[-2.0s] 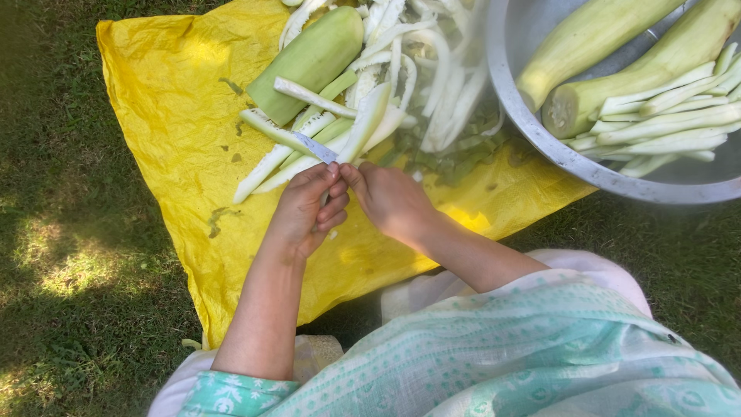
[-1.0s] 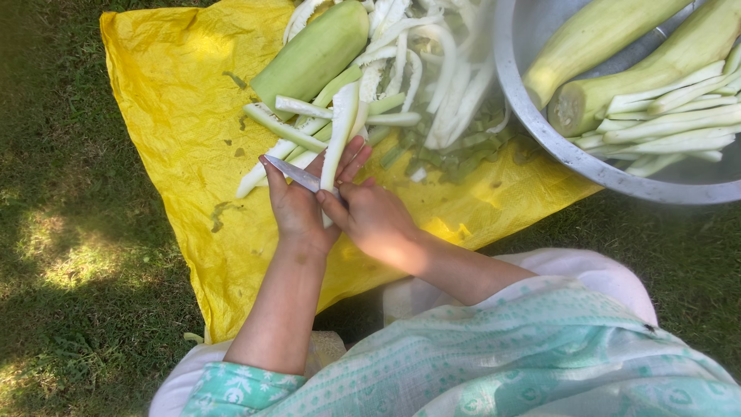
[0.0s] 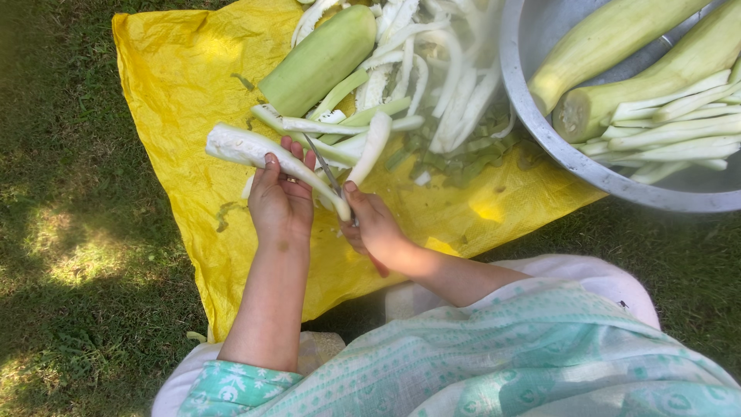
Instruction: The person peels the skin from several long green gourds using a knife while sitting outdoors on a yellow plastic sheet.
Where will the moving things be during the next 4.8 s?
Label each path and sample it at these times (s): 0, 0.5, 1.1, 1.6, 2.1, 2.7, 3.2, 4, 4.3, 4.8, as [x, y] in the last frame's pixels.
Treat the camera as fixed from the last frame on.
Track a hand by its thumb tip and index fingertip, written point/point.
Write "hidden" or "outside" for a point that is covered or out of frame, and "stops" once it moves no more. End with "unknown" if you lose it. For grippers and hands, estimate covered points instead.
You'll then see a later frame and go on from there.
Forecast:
red-handled knife: [346, 205] [348, 195] [352, 193] [326, 222] [413, 123] [418, 138] [395, 157] [384, 159] [370, 171] [360, 196]
tapered gourd slice: [273, 159] [271, 157] [275, 159] [254, 137] [358, 161] [373, 172] [362, 171] [369, 150] [368, 152] [343, 178]
left hand: [268, 159]/[274, 144] [276, 159]/[279, 145] [280, 158]/[284, 142] [262, 150]/[270, 134] [343, 157]/[381, 177] [359, 171]/[372, 180] [350, 170]/[357, 182] [350, 172]/[362, 179] [348, 172]/[354, 183] [328, 147]/[364, 155]
right hand: [353, 183]/[353, 223] [318, 223]/[329, 199] [342, 196]/[346, 207] [334, 238]/[346, 257] [380, 170]/[409, 130] [371, 174]/[422, 147] [363, 165]/[403, 169] [354, 170]/[395, 174] [352, 176]/[380, 190] [350, 166]/[370, 211]

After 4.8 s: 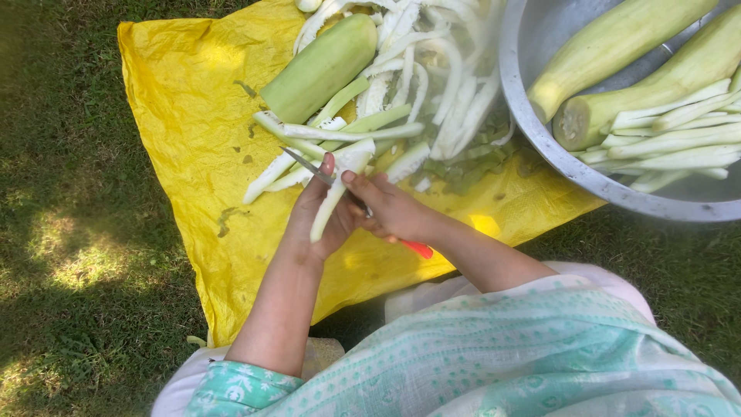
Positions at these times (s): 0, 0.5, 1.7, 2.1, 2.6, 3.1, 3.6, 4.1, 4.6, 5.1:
red-handled knife: [357, 203] [343, 218] [408, 143] [371, 163] [377, 141] [370, 153] [428, 163] [423, 179] [388, 186] [392, 186]
thick pale green gourd half: [321, 68] [321, 68] [321, 68] [321, 68] [290, 110] [238, 83] stops
tapered gourd slice: [339, 185] [301, 188] [358, 238] [358, 238] [358, 238] [358, 238] [353, 198] [368, 200] [349, 191] [361, 174]
left hand: [325, 154]/[360, 162] [279, 171]/[290, 164] [319, 169]/[332, 154] [320, 150]/[318, 127] [333, 141]/[299, 62] [353, 134]/[362, 95] [368, 195]/[347, 200] [357, 194]/[377, 181] [337, 195]/[357, 186] [346, 187]/[374, 168]
right hand: [347, 174]/[366, 217] [347, 206]/[373, 232] [391, 147]/[394, 148] [351, 165]/[351, 159] [362, 116]/[360, 121] [368, 96]/[352, 113] [413, 138]/[405, 139] [415, 160]/[402, 171] [365, 205]/[388, 194] [369, 200]/[390, 188]

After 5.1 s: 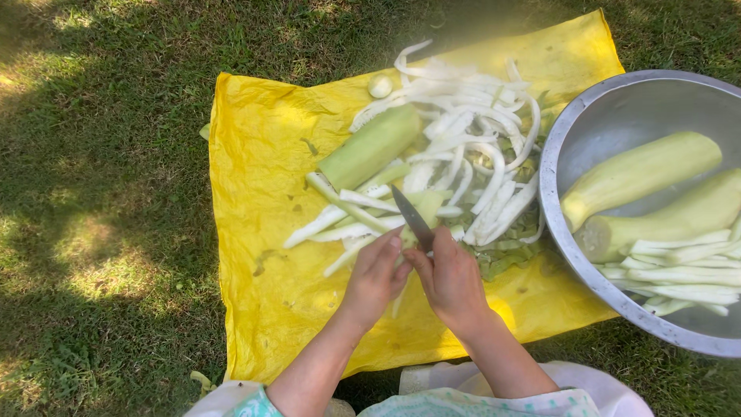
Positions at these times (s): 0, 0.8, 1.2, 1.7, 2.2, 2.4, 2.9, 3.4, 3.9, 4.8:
red-handled knife: [430, 243] [491, 211] [524, 199] [428, 232] [420, 234] [415, 235] [419, 247] [500, 211] [432, 231] [424, 237]
tapered gourd slice: [413, 229] [400, 226] [401, 228] [408, 224] [408, 224] [408, 221] [407, 222] [397, 223] [412, 218] [418, 224]
left hand: [396, 237]/[418, 226] [384, 231]/[409, 222] [384, 232]/[417, 223] [388, 231]/[415, 225] [392, 231]/[417, 223] [392, 231]/[416, 226] [395, 232]/[413, 218] [382, 227]/[408, 222] [399, 238]/[408, 212] [401, 245]/[409, 217]
right hand: [408, 252]/[428, 245] [498, 198]/[478, 213] [495, 204]/[517, 210] [405, 245]/[428, 235] [404, 243]/[417, 243] [405, 242]/[411, 251] [418, 228]/[418, 263] [491, 207]/[489, 216] [409, 238]/[432, 237] [407, 240]/[422, 246]

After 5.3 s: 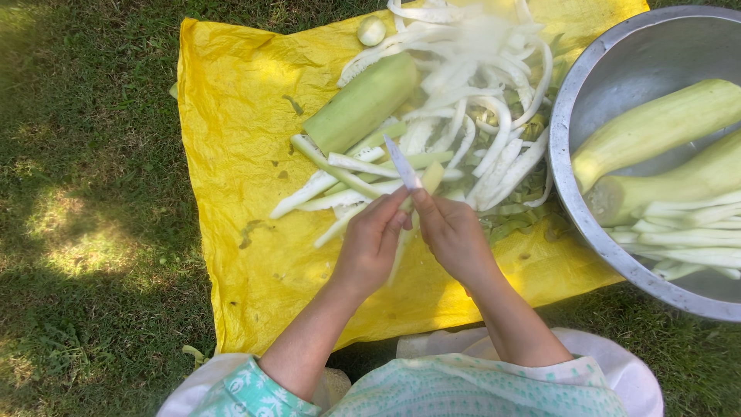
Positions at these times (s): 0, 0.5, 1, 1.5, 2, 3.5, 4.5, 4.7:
red-handled knife: [421, 203] [421, 206] [415, 226] [532, 171] [427, 204] [421, 204] [417, 213] [416, 221]
tapered gourd slice: [415, 199] [410, 200] [408, 198] [403, 189] [406, 192] [409, 197] stops
left hand: [402, 215]/[413, 184] [392, 218]/[406, 186] [394, 218]/[402, 189] [384, 217]/[397, 181] [393, 205]/[405, 181] stops
right hand: [419, 192]/[416, 224] [402, 215]/[418, 219] [412, 203]/[416, 239] [538, 154]/[530, 195] [402, 209]/[430, 210] [404, 206]/[423, 216] [410, 195]/[403, 227] [413, 191]/[424, 233]

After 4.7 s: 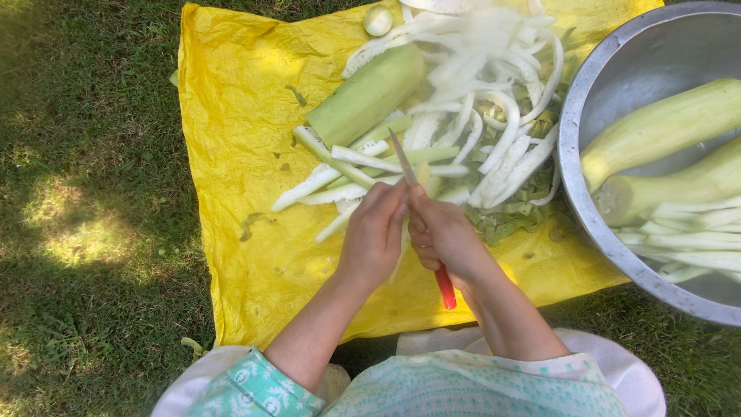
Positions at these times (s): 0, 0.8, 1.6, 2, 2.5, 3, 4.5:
red-handled knife: [421, 217] [517, 165] [427, 205] [434, 198] [441, 183] [460, 161] [455, 177]
tapered gourd slice: [415, 195] [401, 183] [394, 201] [368, 254] [368, 254] [368, 254] hidden
left hand: [401, 205]/[411, 179] [392, 200]/[398, 169] [398, 230]/[392, 210] [368, 246]/[359, 237] [355, 211]/[355, 208] [357, 208]/[359, 207] [390, 176]/[407, 171]
right hand: [419, 186]/[430, 229] [500, 182]/[511, 150] [411, 209]/[411, 211] [417, 202]/[429, 198] [418, 186]/[417, 184] [442, 163]/[447, 155] [452, 176]/[442, 184]

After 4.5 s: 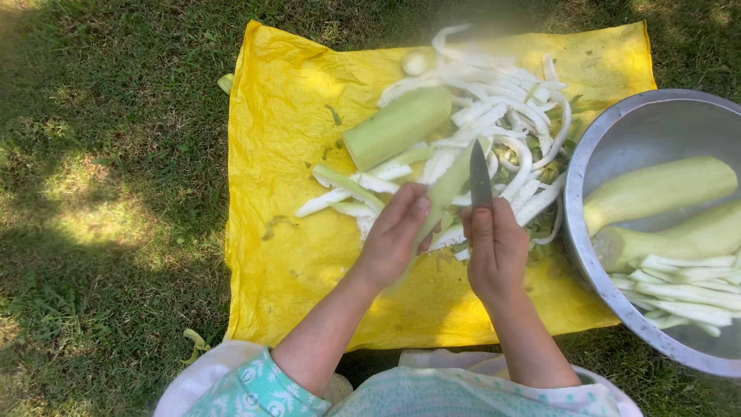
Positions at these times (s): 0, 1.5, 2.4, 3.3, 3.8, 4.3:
red-handled knife: [482, 208] [445, 210] [444, 218] [475, 124] [483, 120] [474, 243]
thick pale green gourd half: [398, 127] [398, 127] [398, 127] [406, 128] [418, 112] [422, 144]
long green gourd slice: [442, 195] [447, 196] [419, 195] hidden hidden hidden
left hand: [426, 199]/[440, 197] [428, 197]/[431, 208] [406, 224]/[401, 204] [377, 171]/[334, 131] [389, 151]/[359, 100] [406, 144]/[399, 112]
right hand: [481, 207]/[468, 214] [446, 209]/[436, 230] [428, 212]/[423, 217] [462, 116]/[461, 123] [470, 85]/[461, 96] [472, 203]/[461, 220]

